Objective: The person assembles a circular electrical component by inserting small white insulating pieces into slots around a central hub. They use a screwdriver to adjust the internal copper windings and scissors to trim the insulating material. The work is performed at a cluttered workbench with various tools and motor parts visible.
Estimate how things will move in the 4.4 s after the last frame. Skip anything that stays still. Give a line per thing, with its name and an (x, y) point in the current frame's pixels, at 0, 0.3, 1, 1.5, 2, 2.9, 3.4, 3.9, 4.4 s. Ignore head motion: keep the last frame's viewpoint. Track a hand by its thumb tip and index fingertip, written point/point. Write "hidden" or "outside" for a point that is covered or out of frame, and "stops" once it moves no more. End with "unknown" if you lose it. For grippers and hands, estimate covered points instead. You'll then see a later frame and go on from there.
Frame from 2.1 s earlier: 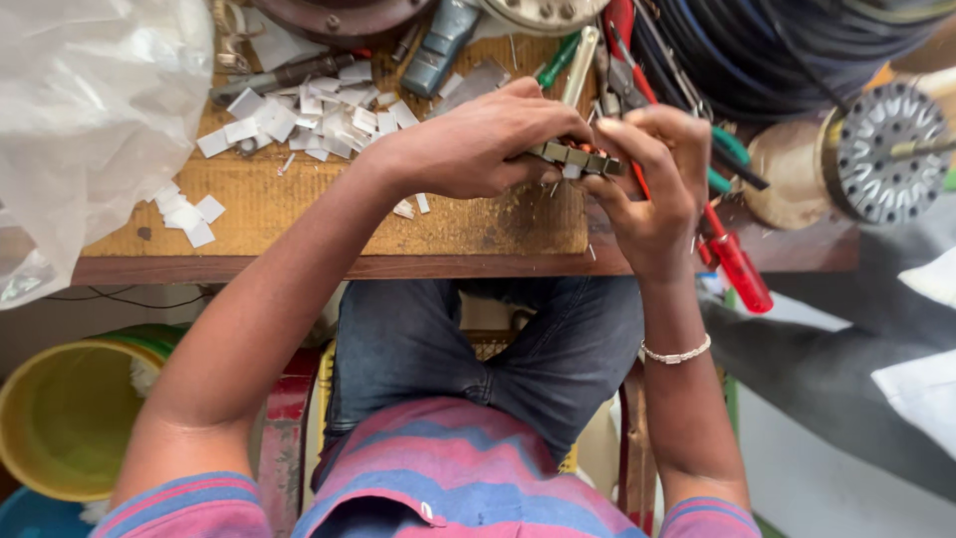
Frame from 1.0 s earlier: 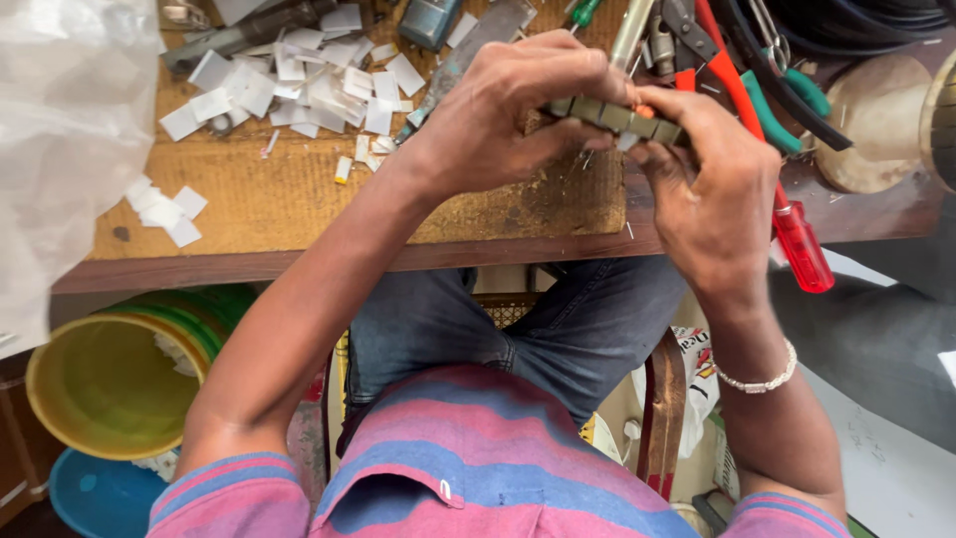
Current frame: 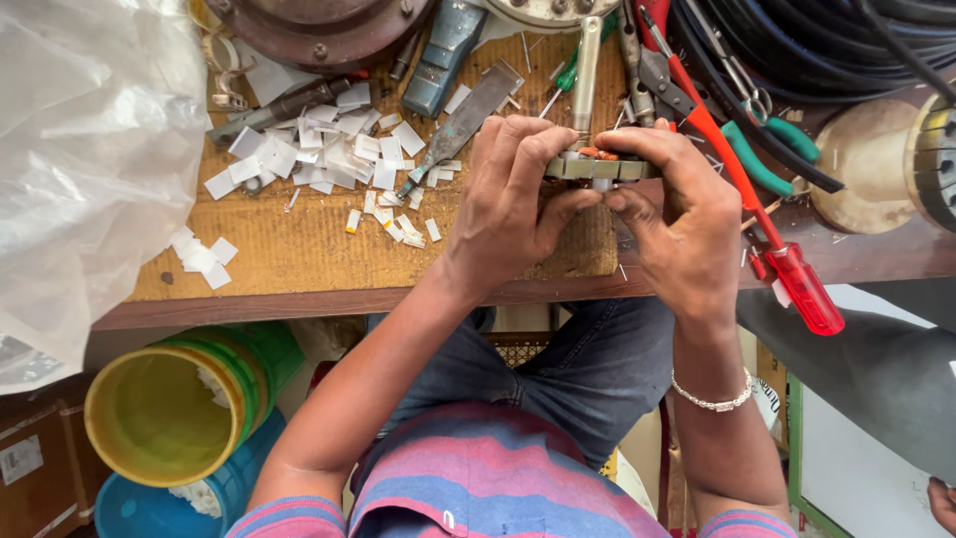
round motor stator with copper windings and shaft: (597, 166) (602, 167) (599, 167) (606, 187) (588, 189) (581, 178) (578, 175) (598, 160) (590, 127)
left hand: (599, 192)/(572, 125) (603, 190)/(579, 122) (598, 186)/(575, 124) (598, 214)/(584, 143) (596, 214)/(575, 170) (573, 208)/(579, 173) (576, 215)/(569, 176) (582, 193)/(572, 134) (581, 151)/(595, 88)
right hand: (593, 190)/(612, 132) (593, 189)/(611, 131) (592, 186)/(607, 134) (600, 203)/(611, 150) (582, 216)/(608, 169) (593, 204)/(610, 177) (600, 202)/(605, 175) (613, 178)/(644, 109) (586, 172)/(638, 138)

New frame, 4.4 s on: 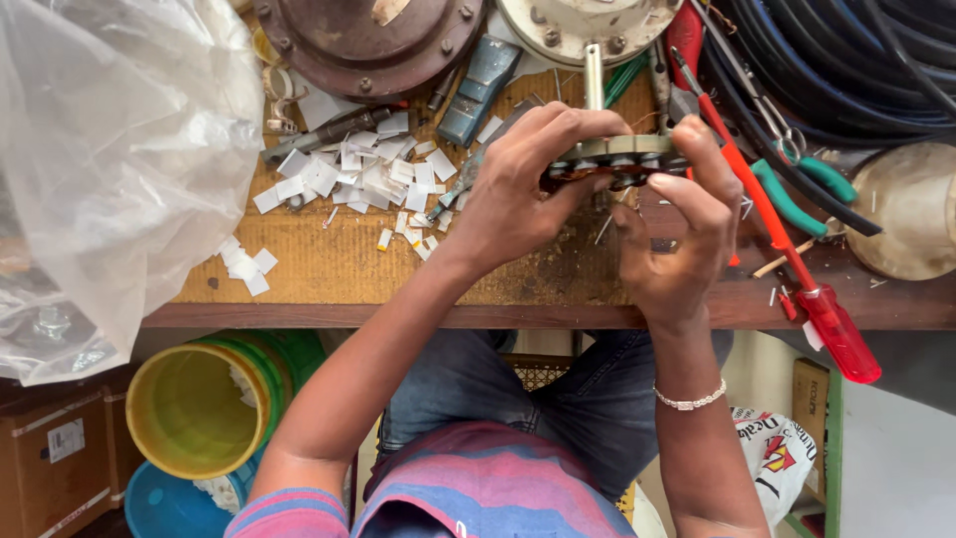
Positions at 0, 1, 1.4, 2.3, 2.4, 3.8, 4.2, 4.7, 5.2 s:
round motor stator with copper windings and shaft: (612, 157) (568, 231) (563, 211) (558, 216) (561, 215) (561, 223) (558, 230) (555, 267) (556, 260)
green-handled screwdriver: (621, 78) (621, 78) (591, 117) (708, 283) (727, 320) (511, 405) (563, 372) (661, 371) (585, 372)
left hand: (603, 179)/(619, 121) (559, 246)/(590, 175) (560, 232)/(575, 167) (567, 242)/(567, 189) (569, 242)/(569, 189) (571, 244)/(570, 202) (561, 253)/(571, 212) (548, 309)/(556, 280) (561, 303)/(564, 272)
right hand: (607, 200)/(660, 170) (703, 123)/(684, 96) (642, 95)/(635, 83) (702, 245)/(811, 202) (719, 266)/(872, 234) (597, 271)/(665, 254) (609, 295)/(673, 275) (697, 345)/(796, 314) (624, 350)/(692, 341)

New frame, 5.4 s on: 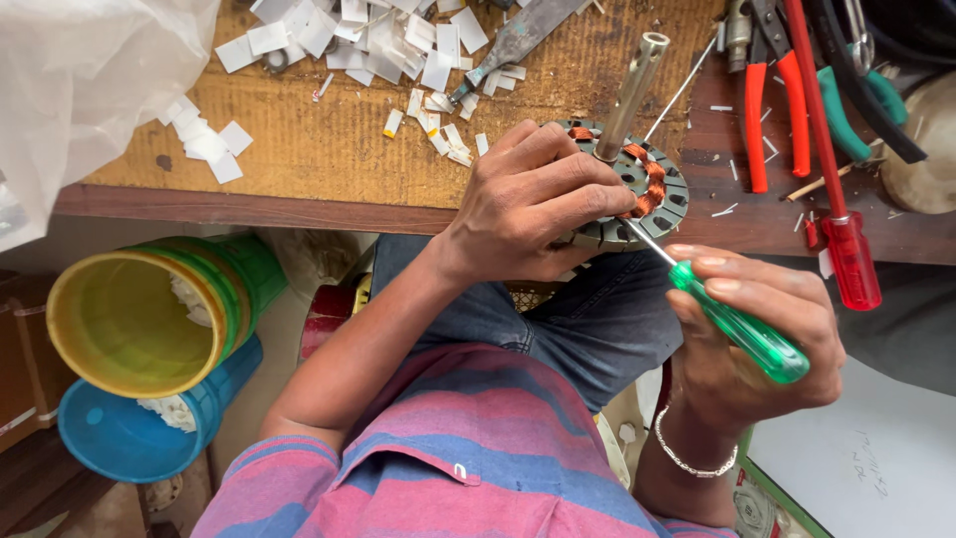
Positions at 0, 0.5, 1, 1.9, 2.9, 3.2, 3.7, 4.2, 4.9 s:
round motor stator with copper windings and shaft: (615, 182) (618, 186) (608, 169) (615, 172) (623, 168) (625, 169) (621, 169) (620, 171) (604, 101)
green-handled screwdriver: (720, 308) (751, 277) (848, 288) (852, 317) (773, 254) (777, 286) (747, 278) (829, 219) (905, 244)
left hand: (614, 240)/(627, 201) (614, 248)/(634, 205) (581, 199)/(617, 131) (571, 223)/(618, 179) (597, 213)/(643, 175) (593, 221)/(640, 178) (593, 218)/(640, 173) (590, 203)/(635, 159) (608, 131)/(628, 29)
right hand: (666, 280)/(730, 276) (689, 253)/(742, 215) (802, 283)/(836, 257) (812, 318)/(837, 284) (718, 233)/(759, 205) (722, 264)/(771, 232) (690, 248)/(736, 218) (812, 207)/(818, 178) (886, 245)/(875, 224)

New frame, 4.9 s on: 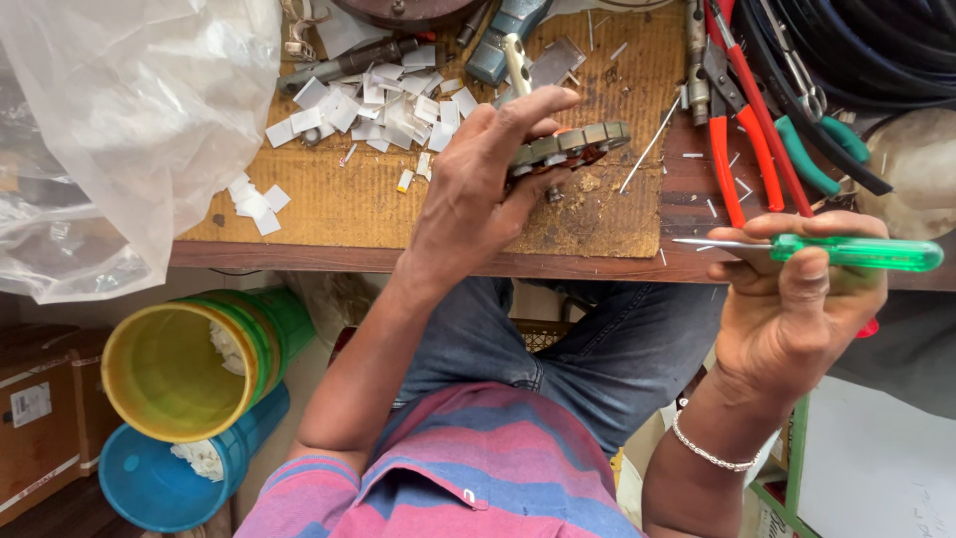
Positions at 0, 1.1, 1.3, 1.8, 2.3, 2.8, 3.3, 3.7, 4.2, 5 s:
round motor stator with copper windings and shaft: (560, 149) (519, 164) (513, 174) (537, 180) (535, 183) (520, 181) (514, 165) (568, 182) (565, 176) (603, 119)
green-handled screwdriver: (829, 251) (688, 193) (678, 222) (737, 178) (684, 201) (670, 218) (542, 70) stops
left hand: (569, 173)/(568, 95) (560, 190)/(564, 128) (557, 185)/(558, 128) (557, 187)/(558, 133) (562, 185)/(582, 126) (571, 168)/(578, 115) (546, 152)/(550, 75) (575, 166)/(597, 124) (591, 162)/(598, 105) (592, 158)/(636, 115)
right hand: (811, 252)/(806, 238) (605, 186)/(640, 161) (602, 204)/(639, 185) (695, 188)/(722, 143) (613, 194)/(654, 160) (588, 207)/(619, 180) (725, 77)/(747, 48) (627, 164)/(651, 95) (627, 178)/(632, 145) (641, 155)/(638, 170)

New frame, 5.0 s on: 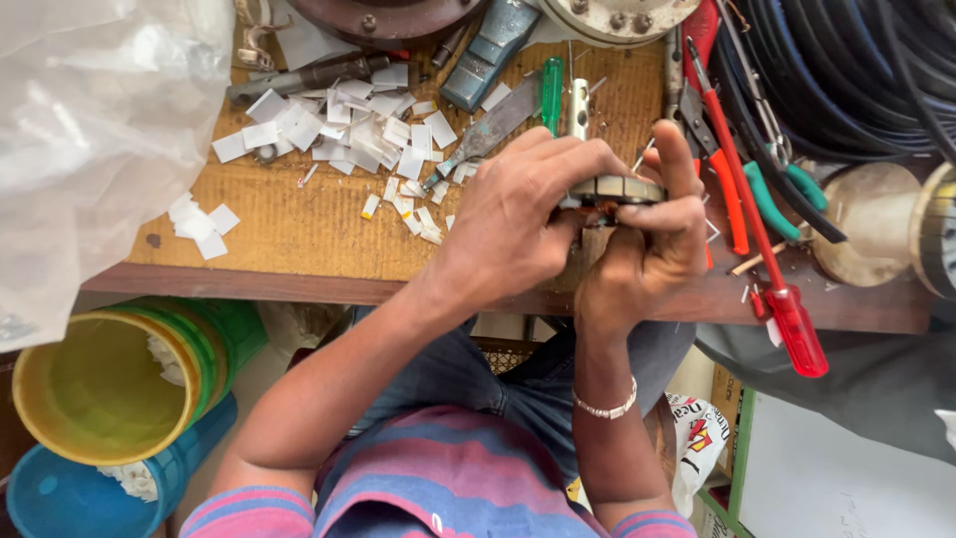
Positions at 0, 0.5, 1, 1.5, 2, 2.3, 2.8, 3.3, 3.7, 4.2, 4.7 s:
round motor stator with copper windings and shaft: (609, 194) (633, 227) (657, 237) (607, 89) (609, 143) stops
metal scissors: (765, 111) (765, 111) (765, 111) (765, 111) (765, 111) (765, 111) (793, 111) (820, 111) (841, 111) (626, 327) (592, 314)
small white insulating square: (211, 245) (211, 245) (211, 245) (211, 245) (211, 245) (200, 320) (432, 396) (508, 398) (484, 384) (672, 354) (615, 329)
left hand: (585, 206)/(636, 170) (598, 222)/(658, 185) (558, 169)/(571, 125) (234, 270)/(225, 259) (313, 273)/(260, 208) (192, 311)/(191, 315) (401, 360)/(408, 347) (467, 353)/(471, 346) (470, 339)/(475, 336) (630, 287)/(640, 273) (601, 264)/(602, 263)
right hand: (633, 199)/(630, 218) (617, 234)/(675, 174) (680, 230)/(724, 205) (636, 92)/(676, 52) (719, 189)/(721, 186) (760, 259)/(750, 259) (860, 253)/(856, 241) (810, 99)/(832, 83) (835, 154)/(863, 110) (583, 425)/(571, 348) (562, 413)/(546, 346)

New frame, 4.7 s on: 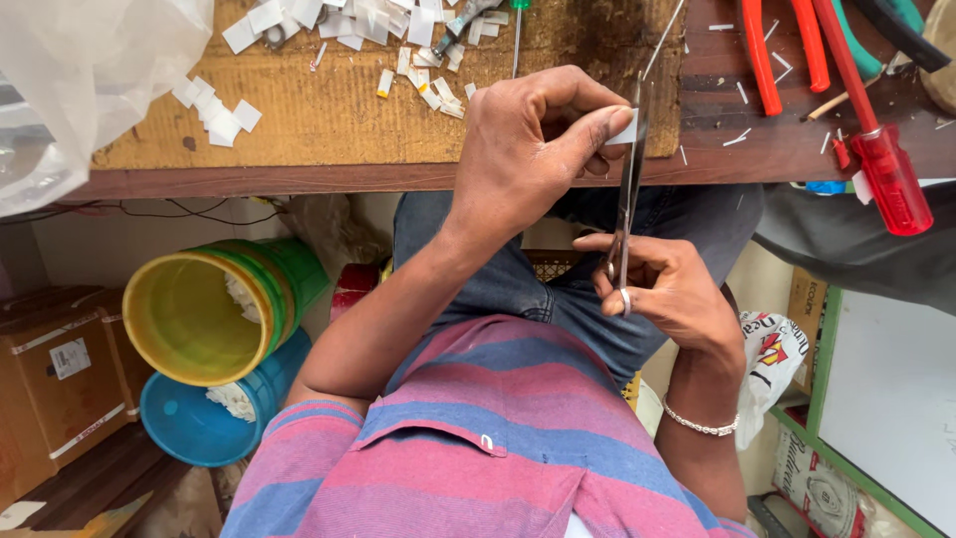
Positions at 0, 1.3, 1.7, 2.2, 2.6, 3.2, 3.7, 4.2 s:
metal scissors: (629, 202) (610, 208) (707, 183) (623, 196) (619, 204) (712, 199) outside outside
small white insulating square: (623, 127) (600, 121) (556, 87) (591, 129) (620, 144) (569, 85) (531, 96) (626, 141)
left hand: (621, 110)/(624, 111) (600, 99)/(602, 107) (551, 91)/(553, 86) (587, 124)/(586, 103) (615, 127)/(612, 118) (569, 73)/(572, 63) (522, 106)/(531, 65) (596, 147)/(603, 139)
right hand: (602, 309)/(581, 247) (589, 299)/(575, 270) (641, 288)/(621, 214) (580, 319)/(566, 237) (572, 321)/(561, 246) (647, 266)/(639, 244) (836, 34)/(871, 24) (622, 174)/(642, 135)

